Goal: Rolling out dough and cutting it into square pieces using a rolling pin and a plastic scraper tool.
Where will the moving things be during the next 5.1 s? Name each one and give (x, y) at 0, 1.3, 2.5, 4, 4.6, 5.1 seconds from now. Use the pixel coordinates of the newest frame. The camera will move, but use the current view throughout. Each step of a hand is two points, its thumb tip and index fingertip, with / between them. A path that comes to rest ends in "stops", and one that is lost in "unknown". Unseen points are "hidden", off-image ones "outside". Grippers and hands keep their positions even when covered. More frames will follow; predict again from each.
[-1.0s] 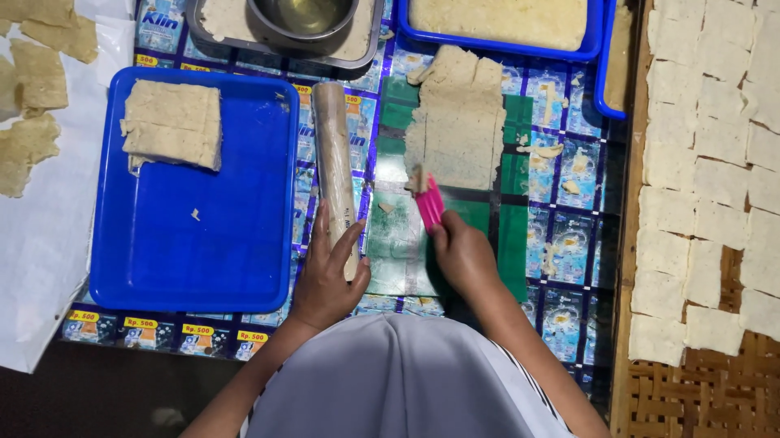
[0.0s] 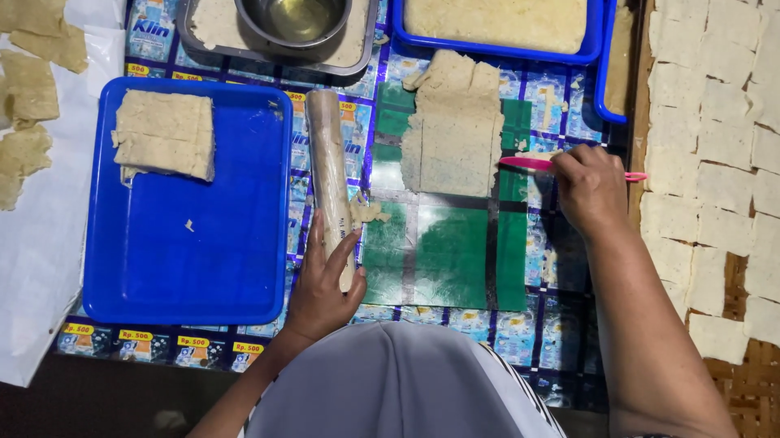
pink plastic scraper: (542, 165) (480, 155) (509, 192) (415, 203) (493, 124) (551, 162)
right hand: (559, 172)/(556, 173) (492, 157)/(497, 163) (523, 223)/(510, 198) (431, 222)/(426, 204) (510, 142)/(514, 137) (555, 186)/(556, 194)

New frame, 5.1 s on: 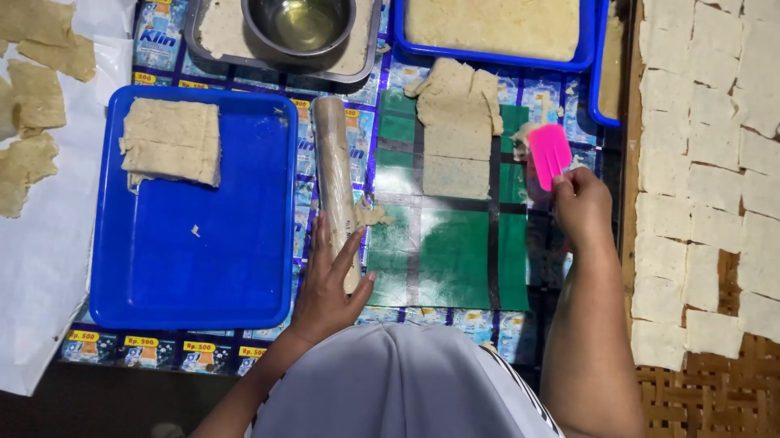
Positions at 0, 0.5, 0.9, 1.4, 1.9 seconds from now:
pink plastic scraper: (552, 159) (516, 189) (508, 191) (476, 190) (455, 193)
square dough piece: (456, 178) (456, 178) (456, 178) (452, 175) (428, 172)
left hand: (371, 271)/(365, 228) (404, 247)/(417, 212) (450, 180)/(459, 165) (450, 157)/(453, 166) (419, 162)/(414, 156)
right hand: (557, 182)/(557, 190) (510, 209)/(512, 219) (504, 208)/(505, 215) (478, 222)/(483, 220) (441, 216)/(448, 219)

